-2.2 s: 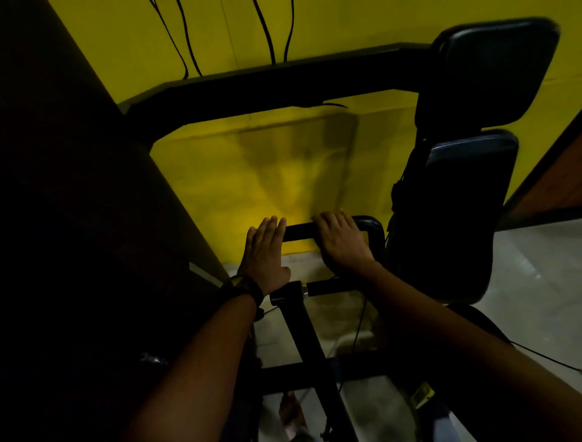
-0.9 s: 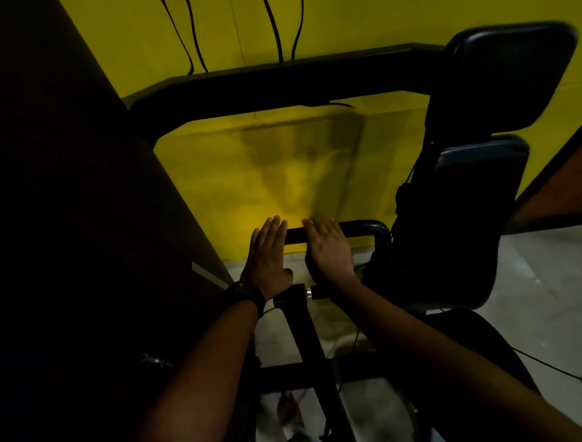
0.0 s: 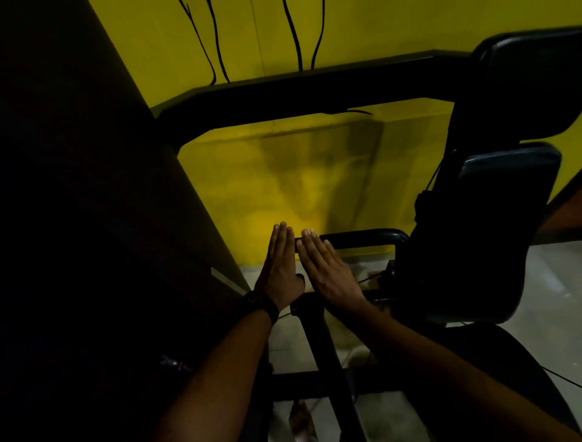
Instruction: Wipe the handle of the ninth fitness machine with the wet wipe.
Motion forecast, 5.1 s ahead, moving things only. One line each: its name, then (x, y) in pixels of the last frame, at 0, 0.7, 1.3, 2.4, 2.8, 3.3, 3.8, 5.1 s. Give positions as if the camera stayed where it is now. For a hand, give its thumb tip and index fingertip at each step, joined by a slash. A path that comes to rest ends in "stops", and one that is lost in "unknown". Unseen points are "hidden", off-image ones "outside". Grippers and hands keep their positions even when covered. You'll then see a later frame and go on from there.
white wet wipe: hidden hidden (297, 229) (308, 238) (311, 241) (318, 246) hidden (329, 240)
left hand: (295, 274)/(286, 229) (292, 280)/(282, 230) (289, 278)/(284, 231) (294, 284)/(290, 235) (298, 277)/(296, 231) (301, 274)/(298, 229) (303, 275)/(298, 229) (319, 270)/(311, 225)
right hand: (314, 267)/(304, 242) (295, 239)/(302, 232) (308, 254)/(300, 238) (312, 235)/(323, 237) (316, 240)/(325, 237) (327, 249)/(330, 232) (326, 234)/(326, 216) (337, 239)/(344, 238)

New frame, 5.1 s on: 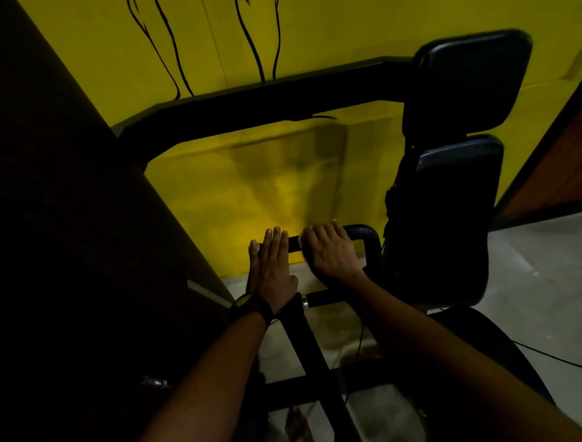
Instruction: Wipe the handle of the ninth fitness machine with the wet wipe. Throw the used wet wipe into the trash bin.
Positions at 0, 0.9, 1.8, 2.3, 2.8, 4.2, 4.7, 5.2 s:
white wet wipe: (301, 242) (329, 227) (329, 224) (325, 239) (328, 233) (376, 225) (440, 249) outside
left hand: (294, 271)/(281, 228) (297, 271)/(287, 227) (301, 268)/(292, 224) (304, 270)/(296, 226) (302, 273)/(298, 229) (333, 256)/(325, 226) (422, 251)/(427, 250) outside
right hand: (307, 239)/(315, 237) (340, 261)/(333, 234) (335, 247)/(335, 227) (328, 231)/(336, 236) (338, 236)/(339, 228) (378, 243)/(380, 243) (437, 261)/(445, 263) outside

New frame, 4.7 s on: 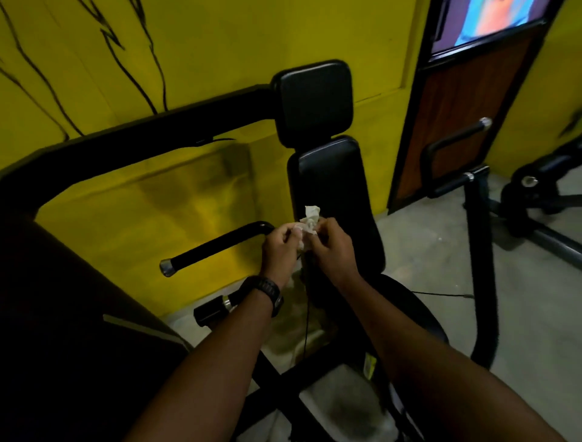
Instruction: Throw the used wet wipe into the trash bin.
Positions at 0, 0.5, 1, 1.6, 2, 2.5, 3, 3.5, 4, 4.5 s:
white wet wipe: (307, 223) (437, 251) outside hidden hidden hidden hidden hidden hidden hidden
left hand: (296, 228)/(301, 227) (416, 230)/(423, 232) outside unknown
right hand: (306, 233)/(311, 233) (442, 250)/(442, 261) outside unknown

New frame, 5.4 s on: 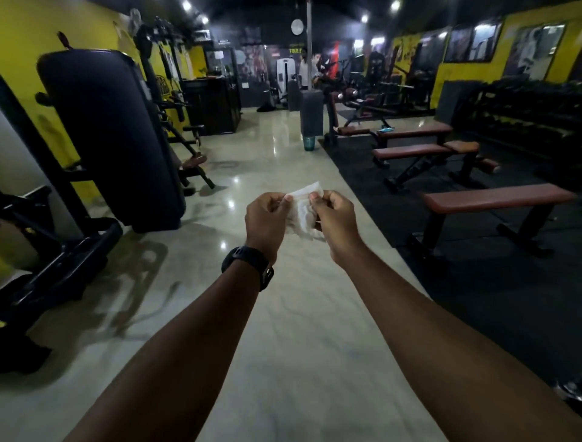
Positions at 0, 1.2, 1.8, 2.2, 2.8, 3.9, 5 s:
white wet wipe: (304, 210) (304, 113) (295, 105) (295, 101) (295, 99) (302, 103) (309, 133)
left hand: (287, 199)/(290, 203) (299, 110)/(300, 111) (291, 103)/(292, 104) (292, 99)/(293, 100) (292, 97)/(293, 98) (301, 102)/(301, 103) (308, 132)/(308, 131)
right hand: (312, 195)/(308, 204) (305, 109)/(305, 113) (296, 102)/(296, 104) (296, 97)/(296, 100) (296, 97)/(296, 98) (303, 102)/(303, 102) (311, 134)/(311, 135)

